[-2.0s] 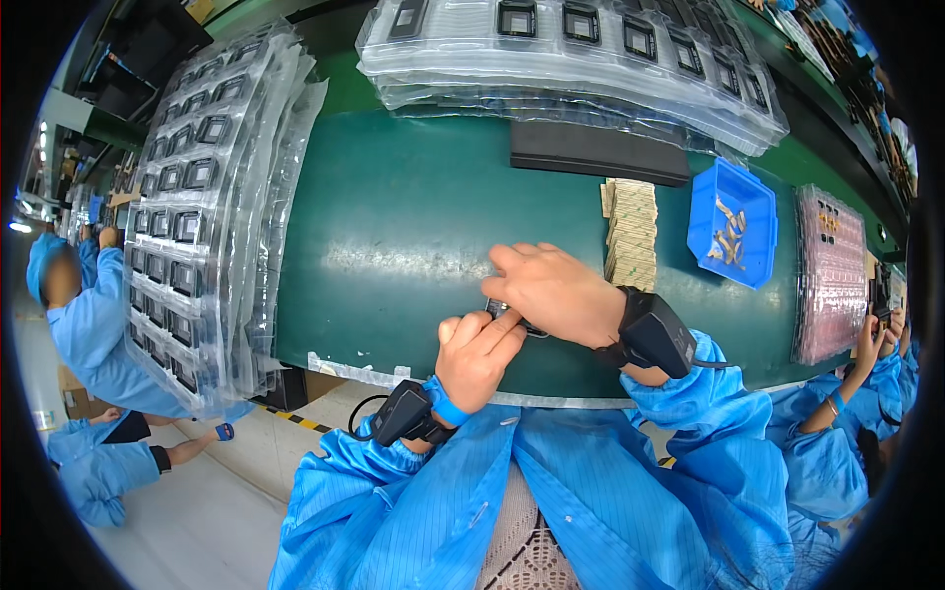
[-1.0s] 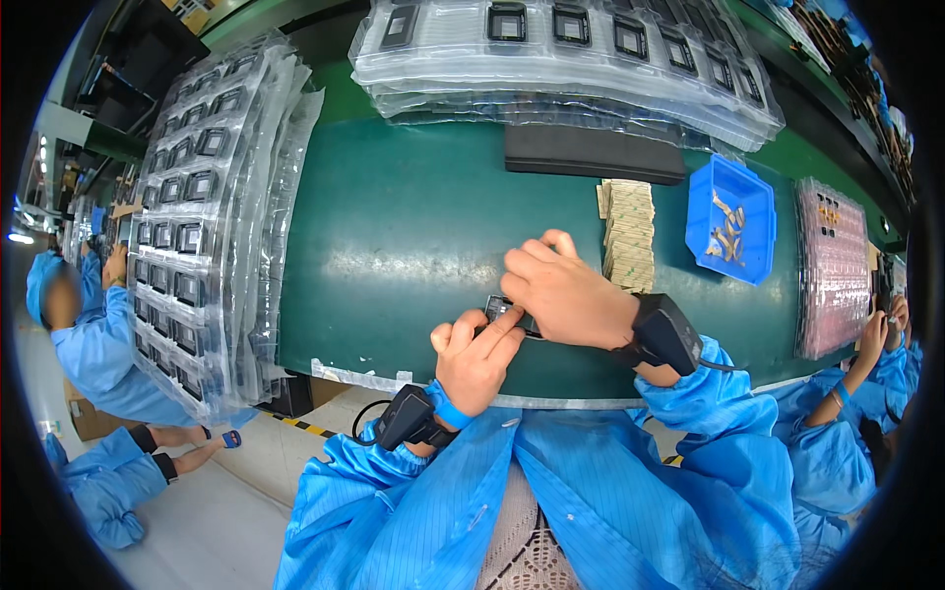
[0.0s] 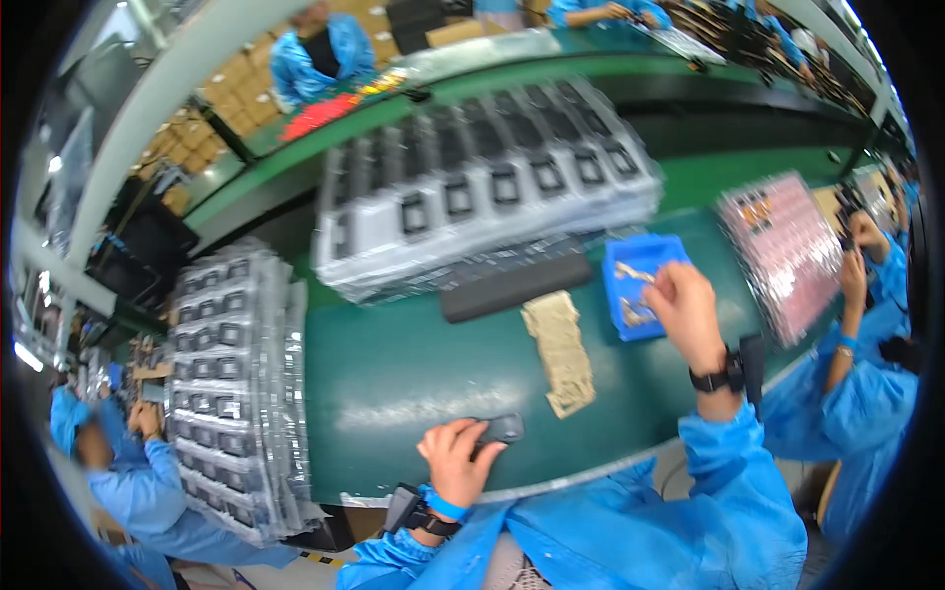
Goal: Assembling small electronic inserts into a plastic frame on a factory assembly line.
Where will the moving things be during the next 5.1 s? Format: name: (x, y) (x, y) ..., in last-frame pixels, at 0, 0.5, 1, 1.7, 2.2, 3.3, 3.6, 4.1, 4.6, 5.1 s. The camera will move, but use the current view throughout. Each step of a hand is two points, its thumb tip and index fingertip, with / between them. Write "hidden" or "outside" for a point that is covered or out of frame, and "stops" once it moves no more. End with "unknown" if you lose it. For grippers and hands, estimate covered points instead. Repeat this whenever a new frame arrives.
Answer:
left hand: (497, 446)/(484, 428) (489, 417)/(486, 414) (486, 418)/(481, 410) (479, 429)/(463, 408) (496, 448)/(471, 425) (508, 452)/(487, 438) (506, 450)/(480, 426) (484, 452)/(453, 413) (498, 433)/(479, 408) (473, 423)/(470, 421)
right hand: (648, 289)/(657, 289) (497, 418)/(500, 413) (502, 417)/(506, 417) (518, 402)/(510, 393) (502, 432)/(494, 421) (508, 414)/(506, 410) (504, 434)/(507, 430) (654, 283)/(658, 279) (522, 416)/(515, 403) (508, 414)/(509, 412)

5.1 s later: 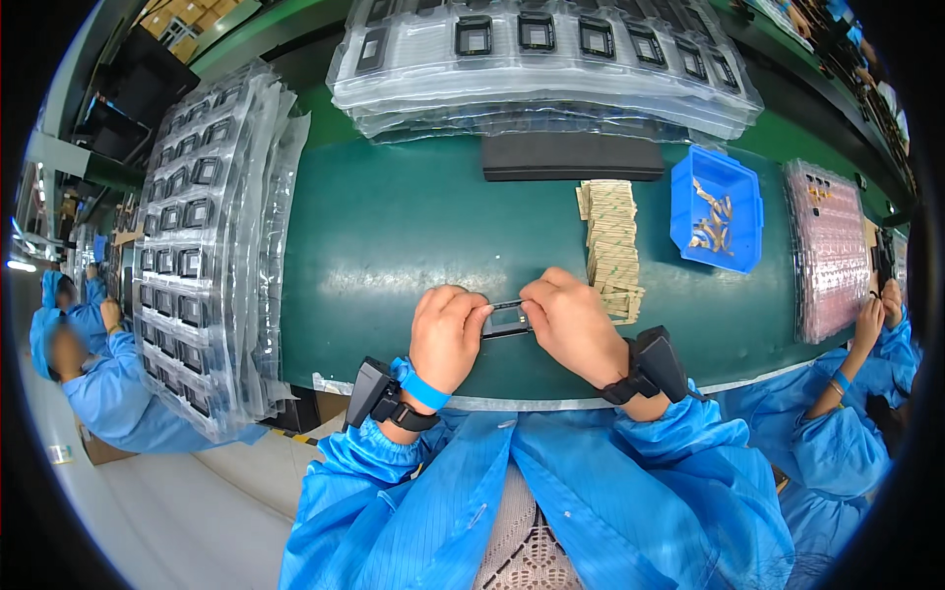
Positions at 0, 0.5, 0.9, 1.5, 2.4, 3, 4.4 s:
black plastic housing frame: (503, 319) (503, 318) (479, 121) (458, 81) (429, 32) stops
black plastic housing frame: (371, 49) (371, 49) (371, 49) (371, 49) (432, 238) (526, 314) (570, 315)
left hand: (485, 308)/(482, 305) (483, 304)/(481, 303) (469, 291)/(466, 279) (473, 288)/(470, 278) (435, 272)/(452, 286) (485, 289)/(487, 304) (564, 315)/(562, 314)
right hand: (529, 306)/(530, 304) (523, 304)/(530, 301) (521, 124)/(531, 130) (418, 50)/(427, 48) (427, 282)/(442, 271) (541, 357)/(530, 327) (589, 320)/(596, 309)

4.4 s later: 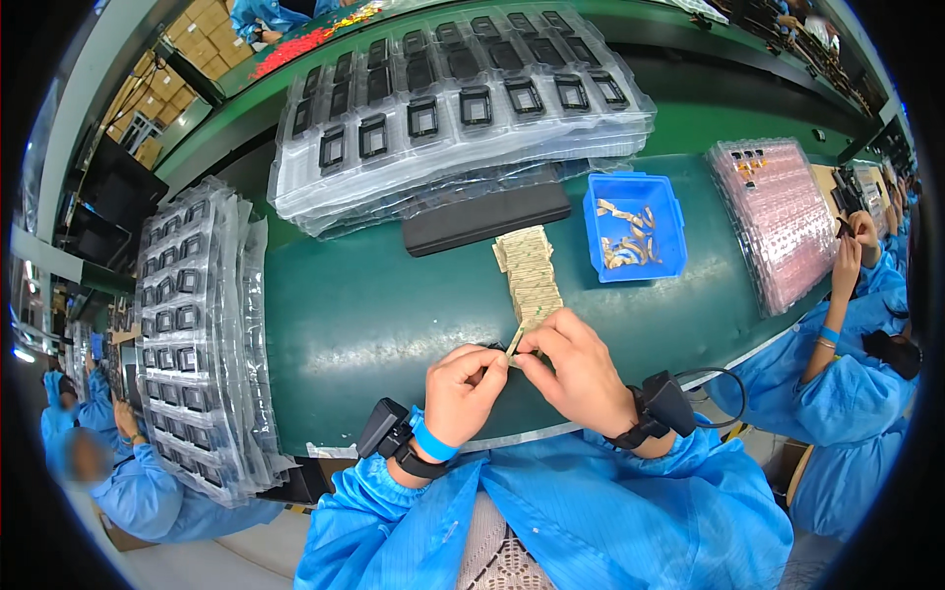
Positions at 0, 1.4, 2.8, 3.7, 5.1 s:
rectangular adhesive gasket: (515, 344) (512, 330) (597, 272) (677, 269) (598, 285)
left hand: (503, 359)/(503, 359) (483, 347)/(494, 349) (588, 300)/(592, 300) (595, 257)/(591, 252) (571, 274)/(574, 283)
right hand: (525, 360)/(527, 349) (638, 230)/(645, 216) (604, 308)/(611, 292) (694, 275)/(692, 271) (587, 328)/(594, 313)

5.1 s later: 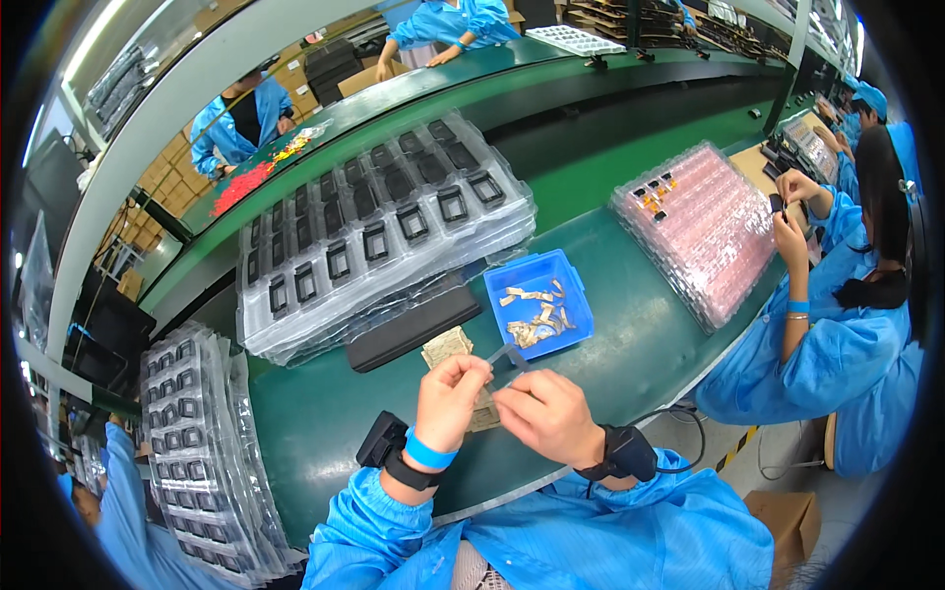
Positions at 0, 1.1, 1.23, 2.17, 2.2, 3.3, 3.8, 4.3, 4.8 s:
rectangular adhesive gasket: (506, 367) (451, 433) (448, 449) (451, 457) stops
left hand: (483, 363)/(489, 370) (453, 477)/(419, 450) (451, 480)/(417, 451) (450, 483)/(437, 472) (450, 483)/(437, 472) (451, 483)/(437, 471) (451, 483)/(437, 471) (449, 483)/(437, 470) (450, 483)/(438, 462)
right hand: (504, 406)/(503, 394) (465, 421)/(471, 421) (459, 442)/(467, 441) (462, 448)/(466, 446) stops

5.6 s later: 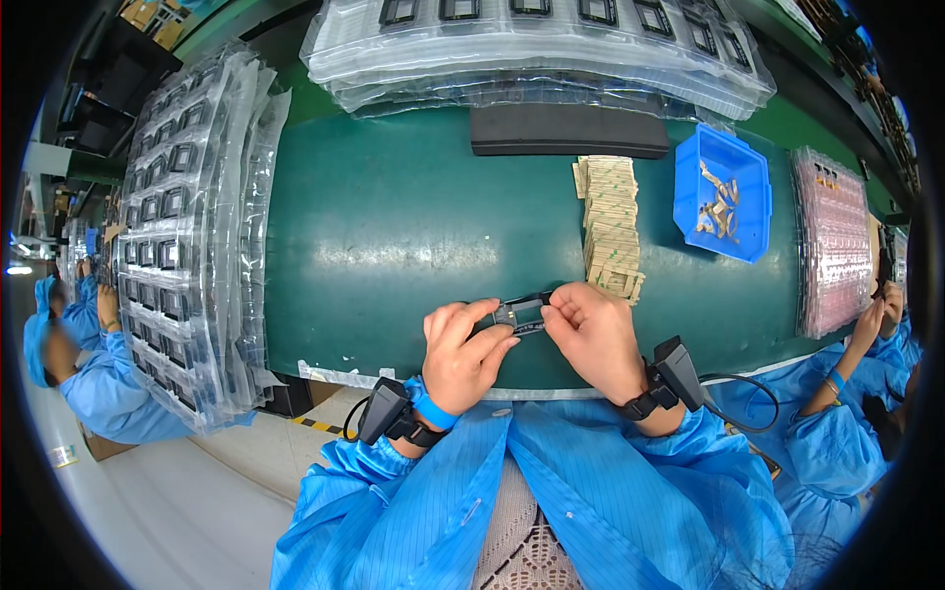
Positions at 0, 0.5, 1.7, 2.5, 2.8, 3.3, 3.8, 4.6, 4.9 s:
black plastic housing frame: (515, 317) (504, 311) (503, 317) (498, 307) (496, 308) (495, 308) (489, 312) (501, 308) (487, 311)
rectangular adhesive gasket: (527, 314) (509, 303) hidden hidden hidden hidden hidden hidden hidden
left hand: (511, 342)/(505, 333) (512, 340)/(485, 313) (493, 291)/(488, 282) (494, 331)/(501, 321) (487, 336)/(503, 324) (492, 338)/(506, 323) (492, 338)/(509, 319) (486, 334)/(498, 322) (475, 330)/(484, 325)
right hand: (548, 310)/(556, 309) (536, 294)/(532, 270) (517, 288)/(524, 289) (538, 317)/(551, 318) (534, 319)/(519, 295) (516, 307)/(505, 295) (492, 301)/(483, 295) (612, 254)/(608, 248) (735, 200)/(743, 187)

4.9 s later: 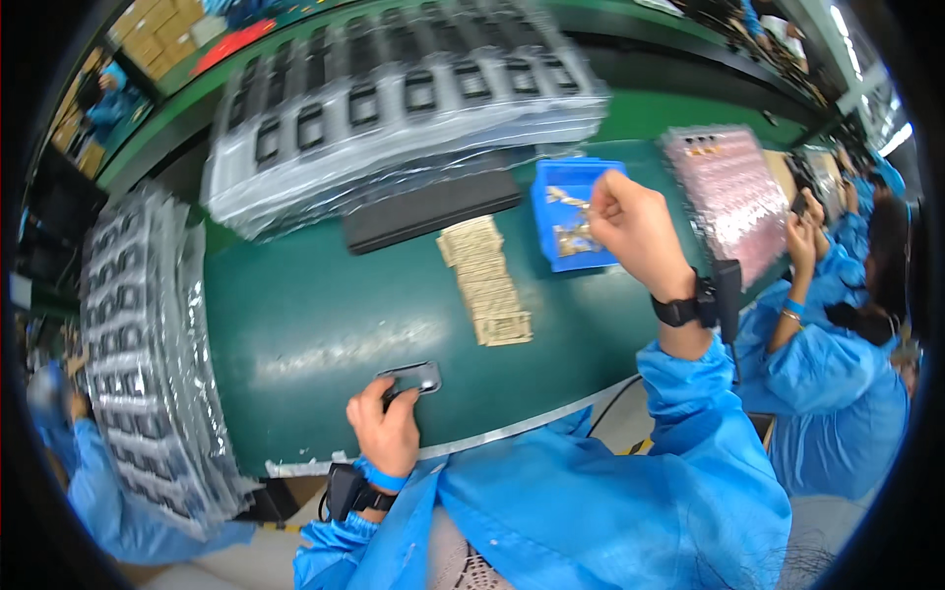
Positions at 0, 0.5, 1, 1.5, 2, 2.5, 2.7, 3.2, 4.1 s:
black plastic housing frame: (409, 382) (410, 379) (420, 375) (417, 362) (422, 365) (414, 373) (416, 373) (423, 378) (428, 382)
left hand: (404, 401)/(410, 394) (397, 392)/(387, 370) (405, 366)/(400, 358) (402, 372)/(394, 371) (403, 371)/(398, 357) (426, 392)/(394, 362) (426, 392)/(400, 366) (438, 393)/(409, 372) (444, 395)/(418, 376)
right hand: (596, 213)/(599, 199) (558, 231)/(558, 226) (422, 363)/(424, 359) (431, 358)/(445, 355) (452, 328)/(443, 356) (433, 381)/(416, 359) (432, 379)/(416, 359) (420, 362)/(426, 353) (437, 349)/(440, 344)

